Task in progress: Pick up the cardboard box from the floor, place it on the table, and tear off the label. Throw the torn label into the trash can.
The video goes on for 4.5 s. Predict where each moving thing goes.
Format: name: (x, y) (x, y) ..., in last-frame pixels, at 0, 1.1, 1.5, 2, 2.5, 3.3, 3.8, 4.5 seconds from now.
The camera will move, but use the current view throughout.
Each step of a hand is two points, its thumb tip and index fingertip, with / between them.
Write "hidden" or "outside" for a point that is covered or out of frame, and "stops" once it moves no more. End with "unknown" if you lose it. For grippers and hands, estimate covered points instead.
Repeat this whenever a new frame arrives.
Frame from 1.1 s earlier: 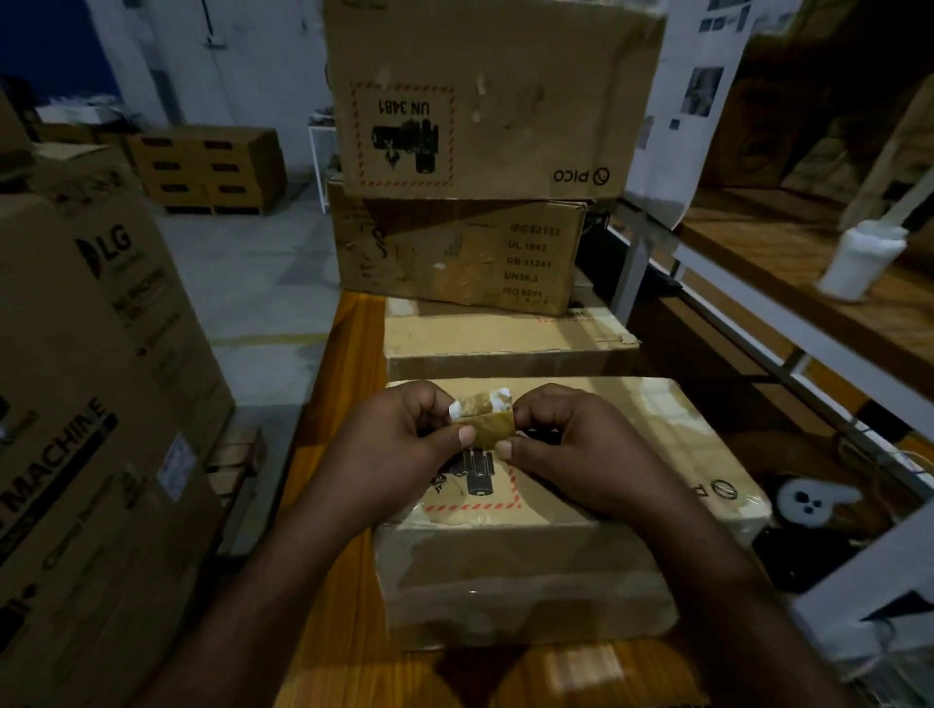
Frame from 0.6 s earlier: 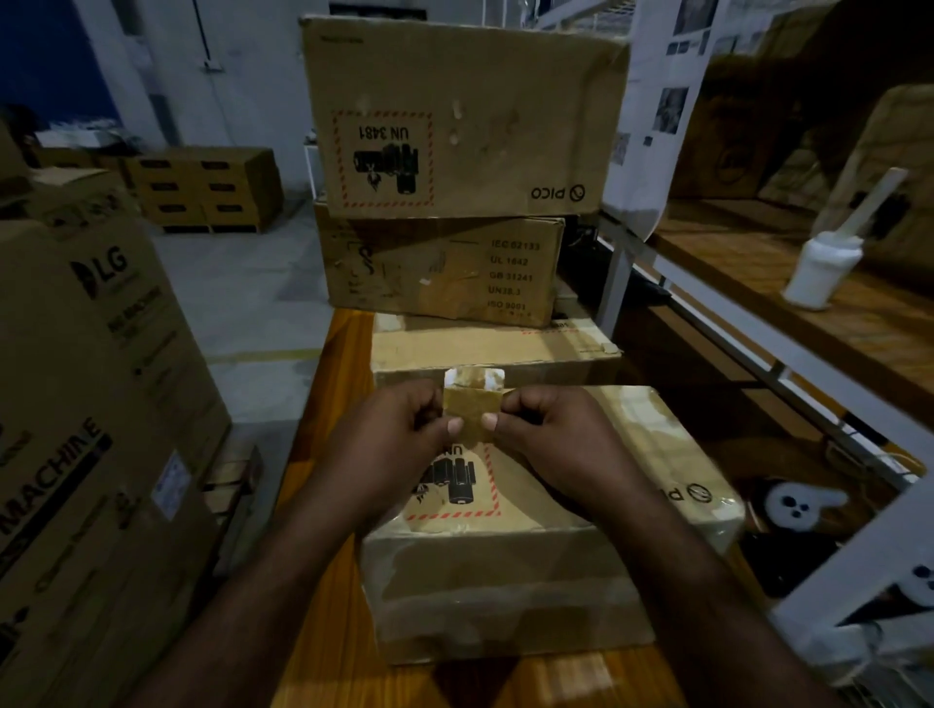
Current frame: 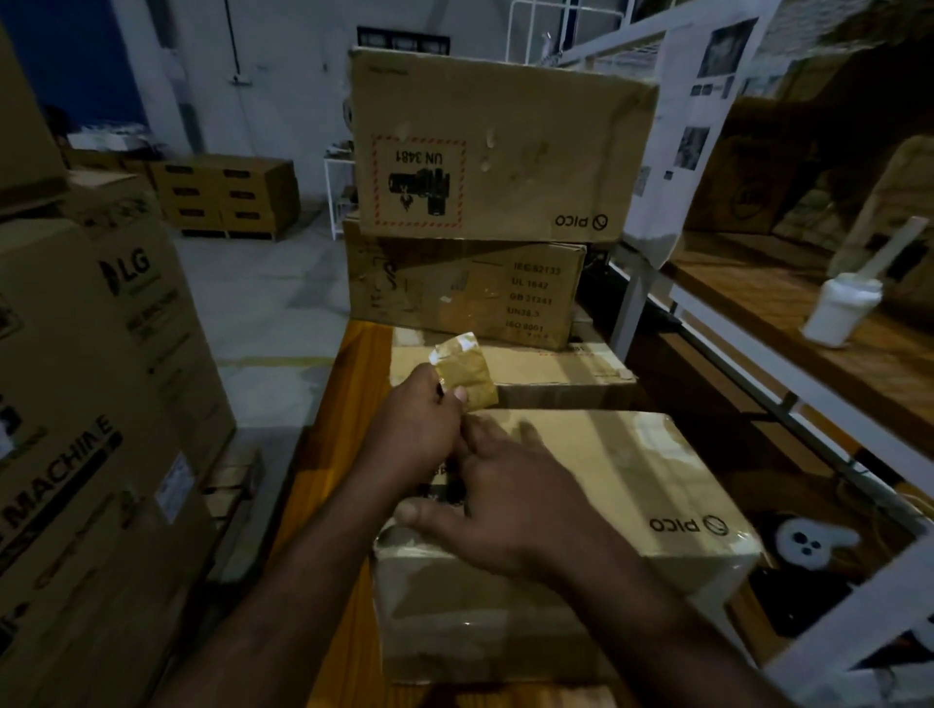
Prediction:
tan tape label with white patches: (464, 371) (455, 369) (448, 367) (447, 365) (446, 367) (431, 366) (465, 393) (354, 412)
PICO cardboard box: (562, 533) (562, 533) (562, 533) (562, 533) (562, 533) (543, 520) (547, 499) (547, 499)
left hand: (462, 380)/(458, 386) (449, 378)/(462, 386) (444, 375)/(460, 374) (447, 372)/(455, 382) (450, 372)/(458, 375) (438, 366)/(450, 366) (445, 414)/(438, 382) (325, 451)/(313, 413)
right hand: (402, 493)/(433, 435) (394, 494)/(424, 437) (427, 466)/(437, 471) (437, 455)/(434, 447) (454, 461)/(462, 460) (427, 480)/(463, 448) (512, 388)/(496, 394) (366, 386)/(366, 363)

